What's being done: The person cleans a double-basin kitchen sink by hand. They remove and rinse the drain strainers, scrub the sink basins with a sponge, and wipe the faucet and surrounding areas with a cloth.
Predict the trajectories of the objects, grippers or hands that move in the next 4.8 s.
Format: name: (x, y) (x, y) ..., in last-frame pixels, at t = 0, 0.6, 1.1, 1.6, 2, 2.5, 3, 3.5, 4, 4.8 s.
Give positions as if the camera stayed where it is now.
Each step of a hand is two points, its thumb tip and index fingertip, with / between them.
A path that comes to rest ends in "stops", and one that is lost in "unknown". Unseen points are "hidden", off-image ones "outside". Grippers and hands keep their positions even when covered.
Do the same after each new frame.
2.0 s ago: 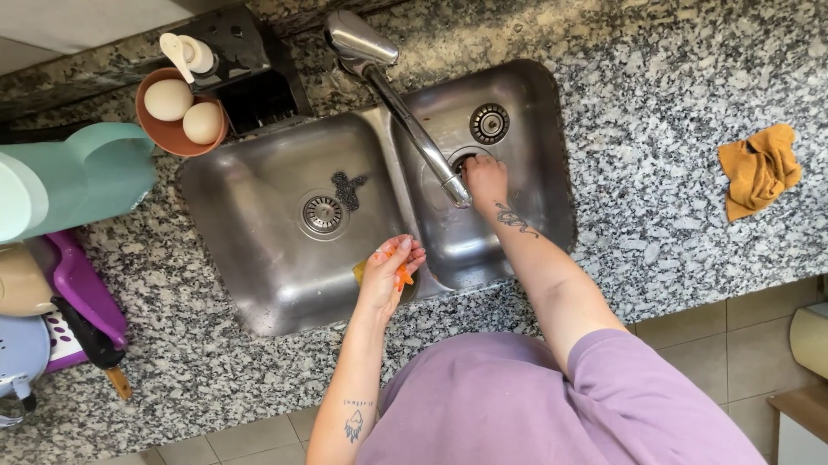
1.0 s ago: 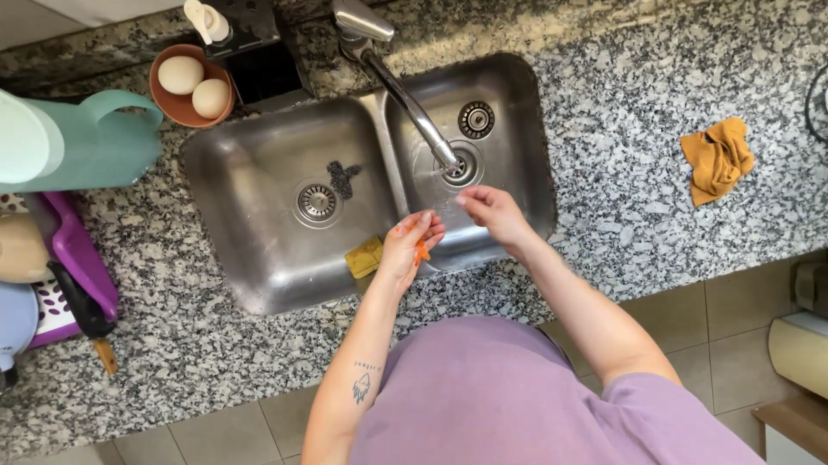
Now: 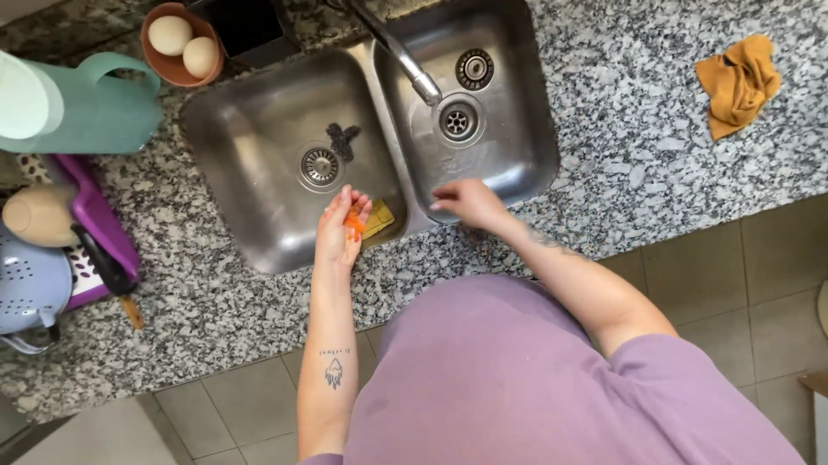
orange food scraps: (354, 223) (385, 237) (396, 209) (373, 234) (404, 246) (554, 240) outside outside outside hidden
left hand: (346, 191)/(351, 190) (382, 203)/(385, 200) (396, 173)/(398, 165) (368, 202)/(372, 194) (402, 213)/(405, 207) (562, 207)/(563, 202) outside outside outside outside
right hand: (435, 204)/(434, 196) (424, 206)/(423, 200) (392, 176)/(400, 148) (478, 175)/(482, 178) (516, 196)/(517, 170) (760, 142)/(775, 101) outside outside outside outside

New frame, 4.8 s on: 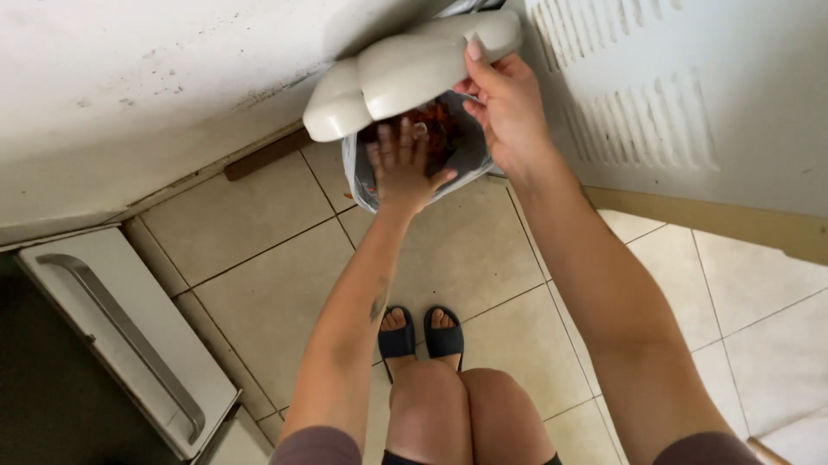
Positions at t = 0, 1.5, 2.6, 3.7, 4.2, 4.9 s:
right hand: (469, 42)/(476, 65) outside outside outside outside outside

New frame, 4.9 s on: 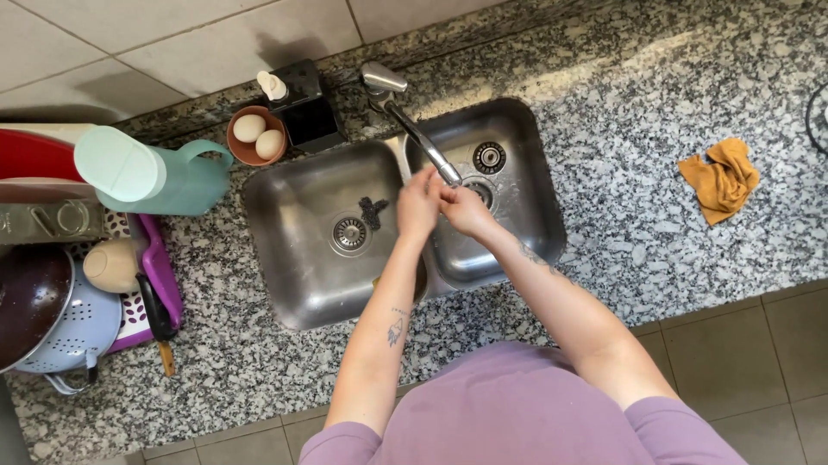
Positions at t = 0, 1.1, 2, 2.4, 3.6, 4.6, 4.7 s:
metal drain strainer: (489, 158) (489, 158) (489, 158) (489, 158) hidden (474, 198) (475, 198)
left hand: (438, 174)/(435, 170) (417, 178)/(447, 183) (481, 174)/(481, 171) (477, 177)/(482, 179) (460, 181)/(447, 171) (463, 212)/(458, 201) (464, 212)/(457, 200)
right hand: (430, 202)/(428, 203) (490, 146)/(443, 153) (480, 217)/(476, 212) (436, 165)/(433, 181) (477, 163)/(472, 147) (453, 224)/(467, 196) (453, 222)/(464, 198)

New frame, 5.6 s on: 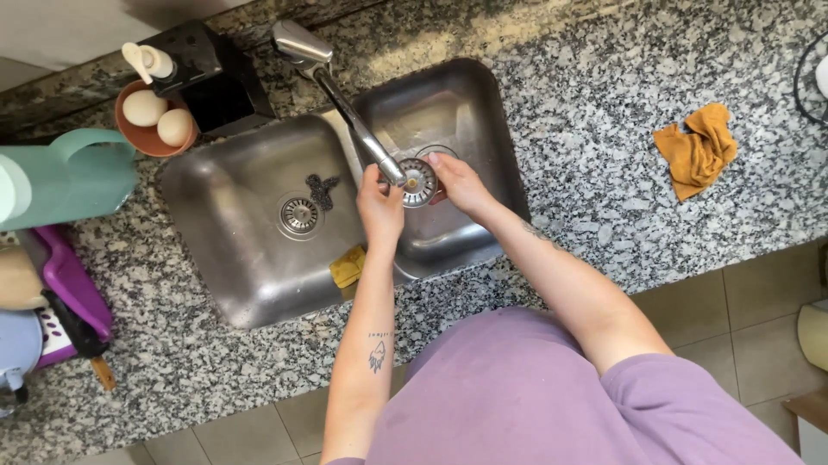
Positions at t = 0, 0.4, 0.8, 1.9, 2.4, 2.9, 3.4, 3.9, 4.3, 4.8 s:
metal drain strainer: (413, 183) (421, 178) (411, 169) (404, 191) (410, 194) (409, 195) (415, 186) (440, 169) stops
yellow sponge: (347, 267) (347, 267) (347, 267) (347, 267) (347, 267) (347, 267) (347, 267) (347, 267) (347, 267) (374, 277)
left hand: (400, 181)/(392, 172) (410, 179)/(404, 172) (391, 188)/(395, 182) (389, 202)/(392, 193) (394, 205)/(397, 196) (392, 206)/(397, 199) (397, 200)/(398, 190) (395, 195)/(385, 178) (323, 224)/(317, 216) (390, 270)/(380, 264)
right hand: (431, 153)/(419, 163) (423, 171)/(417, 155) (465, 198)/(456, 172) (451, 185)/(452, 185) (450, 199)/(443, 190) (449, 169)/(446, 165) (441, 145)/(431, 163) (453, 154)/(458, 148) (446, 168)/(450, 164) (388, 187)/(393, 182)

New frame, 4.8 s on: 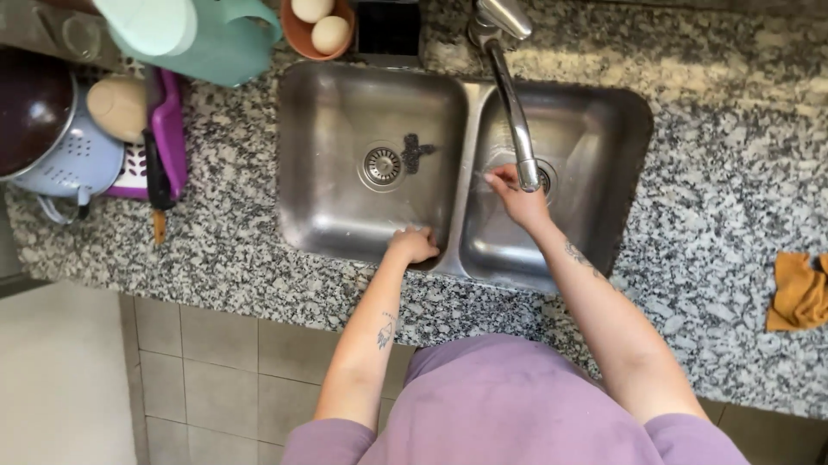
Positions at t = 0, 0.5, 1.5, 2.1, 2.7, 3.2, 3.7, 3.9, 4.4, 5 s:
yellow sponge: (422, 253) (508, 172) (540, 180) (529, 181) (465, 135) (403, 92) (382, 31) stops
steel wool scourer: (415, 151) (415, 151) (415, 151) (415, 151) (415, 151) (415, 151) (415, 151) (416, 150) (412, 45) (411, 30)
orange cloth: (800, 293) (800, 293) (800, 293) (800, 293) (800, 293) (800, 293) (800, 293) (800, 293) (800, 293) (826, 285)
left hand: (439, 253)/(430, 243) (498, 167)/(503, 164) (527, 184)/(526, 148) (525, 147)/(527, 135) (526, 178)/(523, 203) (390, 116)/(385, 97) (389, 100)/(382, 91) (419, 179)/(417, 147) (411, 69)/(404, 49) (414, 37)/(400, 45)
right hand: (485, 178)/(490, 174) (535, 141)/(498, 138) (556, 157)/(555, 150) (525, 202)/(554, 171) (564, 284)/(566, 274) (544, 294)/(542, 281) (552, 273)/(548, 263) (542, 270)/(539, 261) (530, 270)/(528, 262) (776, 261)/(812, 249)

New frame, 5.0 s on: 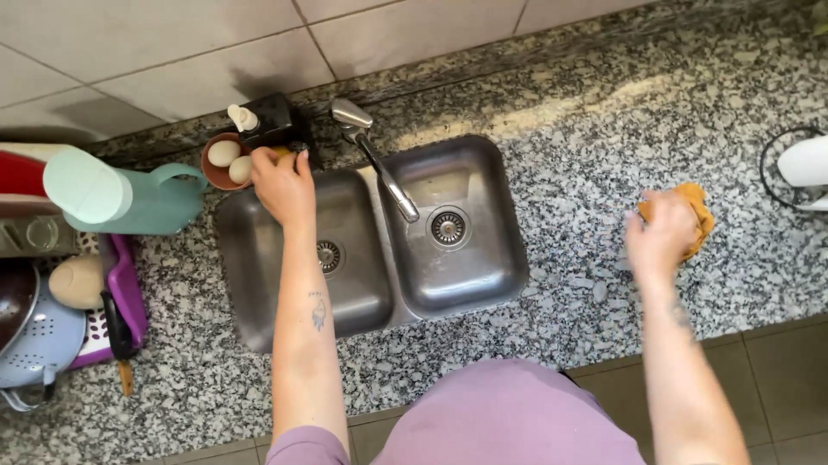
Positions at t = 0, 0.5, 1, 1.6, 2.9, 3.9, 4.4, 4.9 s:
orange cloth: (686, 217) (462, 213) (419, 198) (411, 220) (423, 229) (430, 222) (434, 218) (445, 241)
left hand: (301, 153)/(294, 161) (427, 207)/(432, 204) (440, 195)/(434, 201) (376, 208)/(383, 204) (414, 216)/(404, 207) (386, 215)/(392, 215) (329, 216)/(336, 213) (453, 237)/(438, 219)
right hand: (625, 211)/(641, 193) (452, 222)/(456, 206) (410, 246)/(413, 237) (426, 231)/(425, 211) (424, 222)/(429, 218) (439, 203)/(441, 199) (533, 162)/(532, 162) (439, 220)/(439, 227)

